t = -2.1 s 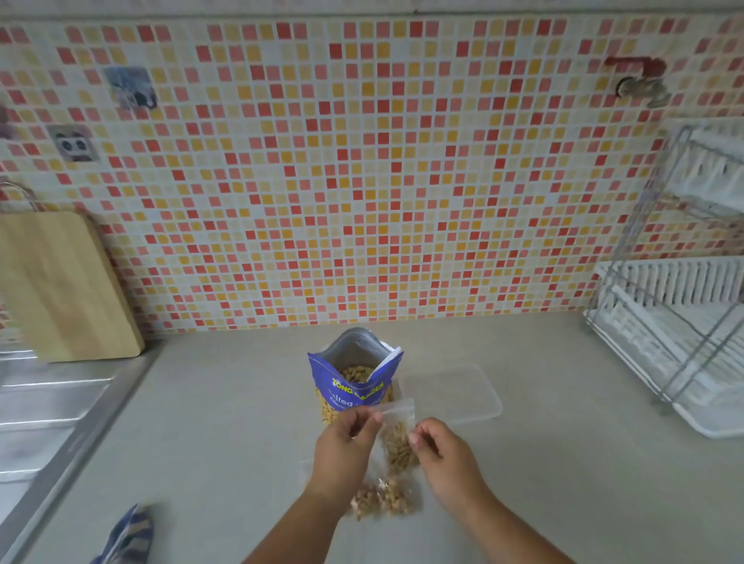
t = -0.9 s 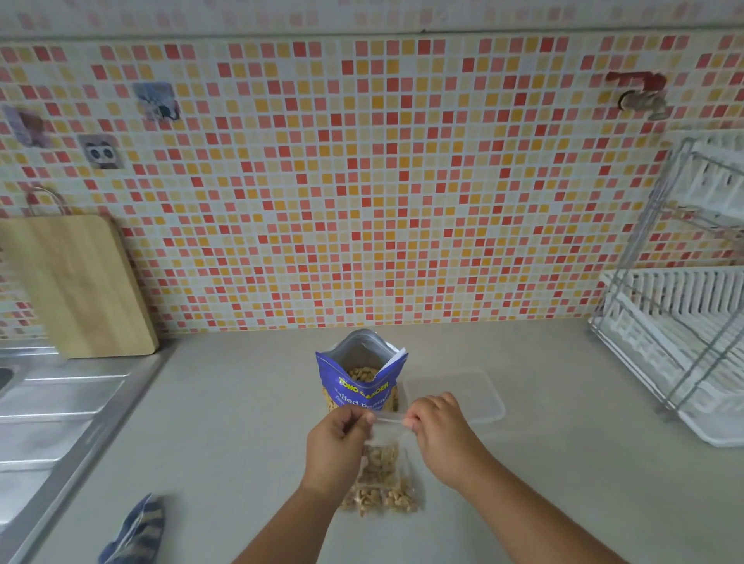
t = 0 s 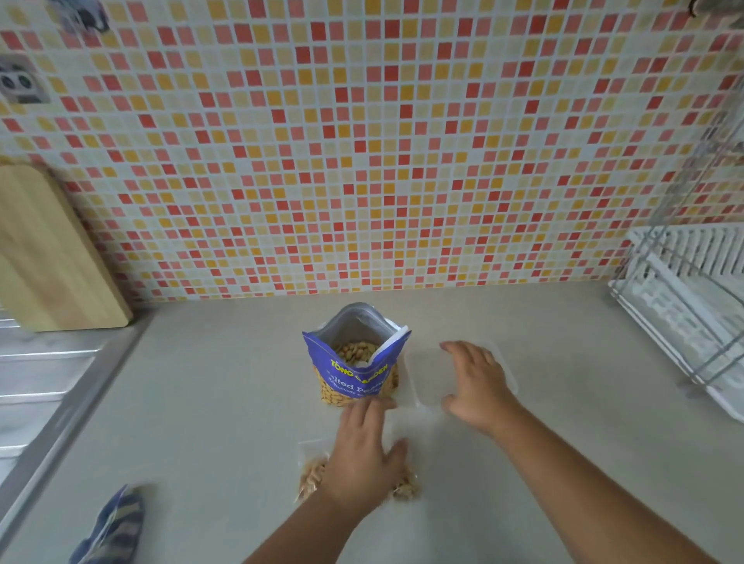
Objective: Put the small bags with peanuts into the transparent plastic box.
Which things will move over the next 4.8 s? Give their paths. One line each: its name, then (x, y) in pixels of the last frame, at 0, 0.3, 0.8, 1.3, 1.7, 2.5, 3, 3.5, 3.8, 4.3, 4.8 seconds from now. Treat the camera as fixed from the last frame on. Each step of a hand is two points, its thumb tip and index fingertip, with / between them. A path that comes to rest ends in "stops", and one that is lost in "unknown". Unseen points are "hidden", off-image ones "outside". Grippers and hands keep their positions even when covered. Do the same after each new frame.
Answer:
small clear bag of peanuts: hidden hidden hidden hidden hidden (372, 469) (370, 468) (369, 468) (351, 459) (438, 430) (480, 458)
small clear bag of peanuts: (314, 472) (314, 472) (314, 472) (314, 472) (314, 472) (314, 472) (329, 480) (324, 476) (306, 470) (390, 449) (449, 468)
small clear bag of peanuts: (406, 483) (406, 483) (406, 483) (406, 483) (406, 483) (406, 483) (406, 483) (398, 472) (380, 466) (469, 441) (510, 469)
transparent plastic box: (456, 377) (455, 383) (467, 467) (478, 462) stops
transparent plastic lid: (456, 371) (455, 378) (467, 460) (485, 400) (459, 370) (457, 386) stops
left hand: (405, 439)/(395, 403) (440, 442)/(408, 370) (450, 518)/(425, 407) (451, 518)/(415, 405) (456, 509)/(427, 443) (324, 415)/(293, 412) (343, 450)/(326, 430) (331, 445)/(324, 443) (327, 438)/(311, 438) (410, 406)/(393, 402) (457, 433)/(448, 424)
right hand: (446, 394)/(443, 342) (454, 420)/(435, 352) (473, 515)/(442, 422) (482, 450)/(465, 376) (446, 401)/(449, 348) (368, 432)/(388, 409) (377, 434)/(373, 424) (365, 426)/(362, 433) (346, 420)/(348, 421) (432, 392)/(434, 392) (481, 423)/(475, 420)

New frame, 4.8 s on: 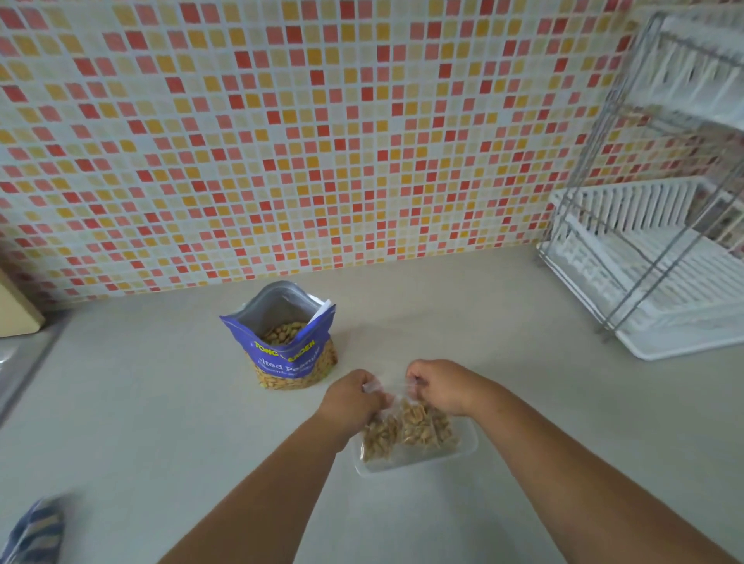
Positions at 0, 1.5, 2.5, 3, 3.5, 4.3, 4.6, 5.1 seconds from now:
small clear bag of peanuts: (415, 421) (402, 432) (415, 438) (415, 438) (415, 438) (415, 438) (415, 438) hidden
transparent plastic lid: (393, 358) (393, 358) (379, 354) (392, 315) (407, 424) stops
left hand: (389, 400)/(380, 393) (412, 478)/(390, 402) (389, 470)/(348, 379) (385, 470)/(351, 381) (383, 472)/(355, 385) (384, 474)/(356, 388) (386, 473)/(354, 387) (359, 438)/(350, 375)
right hand: (412, 387)/(408, 386) (397, 446)/(399, 390) (389, 334)/(395, 321) (410, 282)/(405, 279) (399, 370)/(393, 370) (403, 385)/(376, 375) (407, 388)/(373, 370) (413, 378)/(409, 372)

